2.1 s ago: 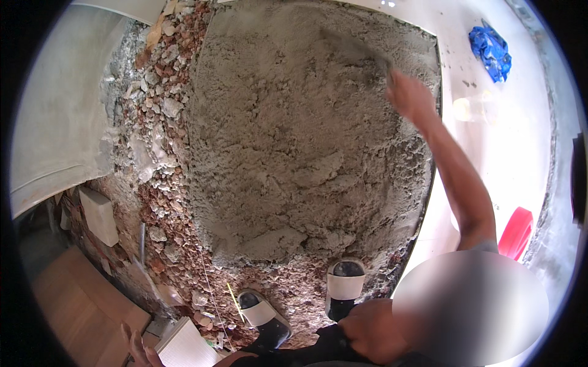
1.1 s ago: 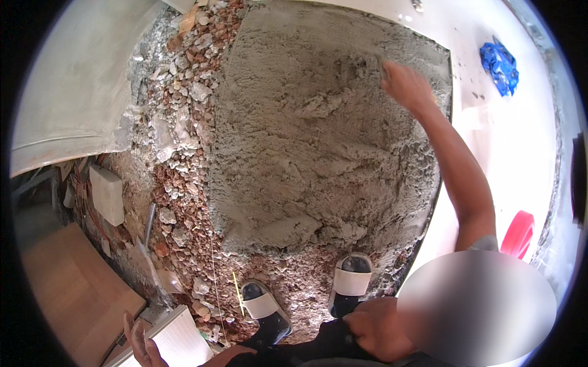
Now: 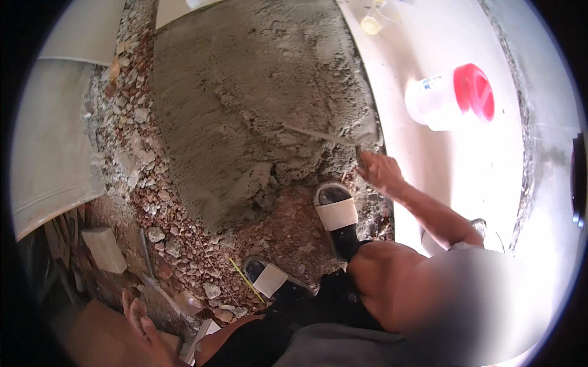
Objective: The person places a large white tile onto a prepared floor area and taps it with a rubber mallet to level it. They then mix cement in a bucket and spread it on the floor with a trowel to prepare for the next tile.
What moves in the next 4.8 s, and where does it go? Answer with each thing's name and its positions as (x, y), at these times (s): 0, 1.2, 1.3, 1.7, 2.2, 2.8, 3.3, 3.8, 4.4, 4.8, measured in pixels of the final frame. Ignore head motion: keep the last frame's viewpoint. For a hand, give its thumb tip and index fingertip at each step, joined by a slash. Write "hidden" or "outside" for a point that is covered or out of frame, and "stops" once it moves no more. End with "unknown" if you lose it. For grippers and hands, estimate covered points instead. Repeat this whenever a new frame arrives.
metal trowel with wooden handle: (333, 139) (324, 103) (324, 78) (347, 52) (342, 67) (352, 36) (359, 37) (333, 68) (300, 112) (325, 50)
left hand: (142, 318)/(135, 299) (139, 284)/(134, 268) (139, 281)/(134, 266) (139, 284)/(135, 267) (139, 272)/(138, 258) (150, 262)/(146, 247) (151, 259)/(147, 243) (161, 253)/(152, 231) (184, 288)/(174, 264) (177, 265)/(173, 249)
right hand: (359, 161)/(365, 160) (354, 117)/(360, 115) (359, 93)/(359, 88) (360, 71)/(369, 75) (361, 84)/(370, 94) (379, 44)/(382, 48) (387, 47)/(391, 48) (361, 82)/(369, 80) (334, 127)/(343, 122) (347, 67)/(357, 67)

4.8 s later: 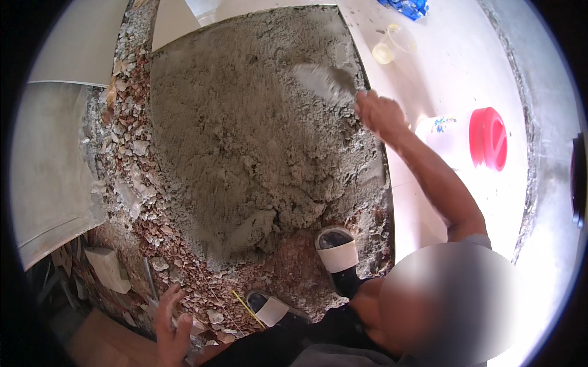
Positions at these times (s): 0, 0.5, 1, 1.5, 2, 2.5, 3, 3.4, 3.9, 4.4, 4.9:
metal trowel with wooden handle: (333, 84) (352, 54) (373, 120) (362, 113) (333, 60) (355, 165) (371, 164) (326, 193) (365, 176) (372, 212) (324, 219)
left hand: (187, 316)/(180, 296) (152, 242)/(140, 230) (135, 166)/(121, 165) unknown
right hand: (357, 105)/(367, 104) (367, 64)/(375, 79) (386, 135)/(390, 147) (367, 134)/(371, 143) (322, 88)/(328, 88) (348, 189)/(350, 189) (368, 190)/(367, 189) (325, 235)/(335, 226) (364, 207)/(364, 208) (368, 242)/(368, 243) (324, 247)/(331, 253)

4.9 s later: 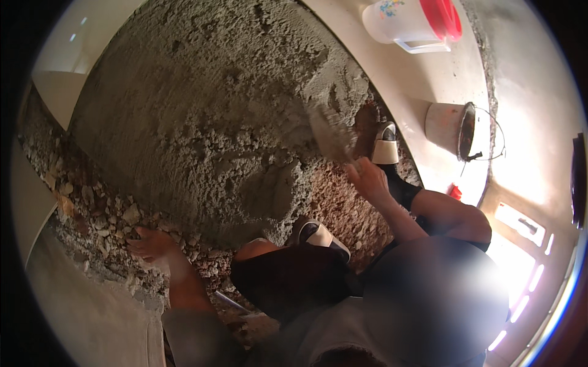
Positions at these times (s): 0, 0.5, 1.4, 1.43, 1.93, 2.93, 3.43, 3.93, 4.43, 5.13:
metal trowel with wooden handle: (333, 138) (302, 196) outside outside outside outside (175, 14) (106, 126) (102, 142) (98, 108)
left hand: (137, 227)/(126, 240) (141, 227)/(129, 240) (147, 231)/(133, 244) (147, 231)/(133, 244) (148, 230)/(134, 242) (148, 227)/(134, 241) (148, 223)/(135, 237) (150, 221)/(134, 236) stops
right hand: (350, 161)/(356, 161) (328, 214)/(334, 211) outside outside outside outside/(250, 4) (191, 28)/(195, 31) (125, 129)/(138, 124) (123, 143)/(135, 133) (109, 100)/(124, 84)

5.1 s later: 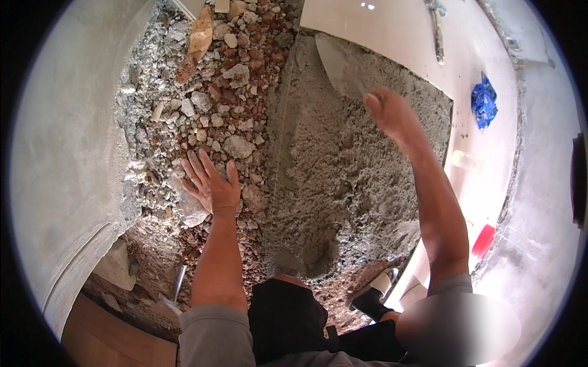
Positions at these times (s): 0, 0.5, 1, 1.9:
metal trowel with wooden handle: (344, 73) (372, 83) (352, 85) (394, 84)
right hand: (367, 95)/(371, 98) (394, 105)/(395, 107) (371, 109)/(377, 109) (409, 99)/(405, 102)

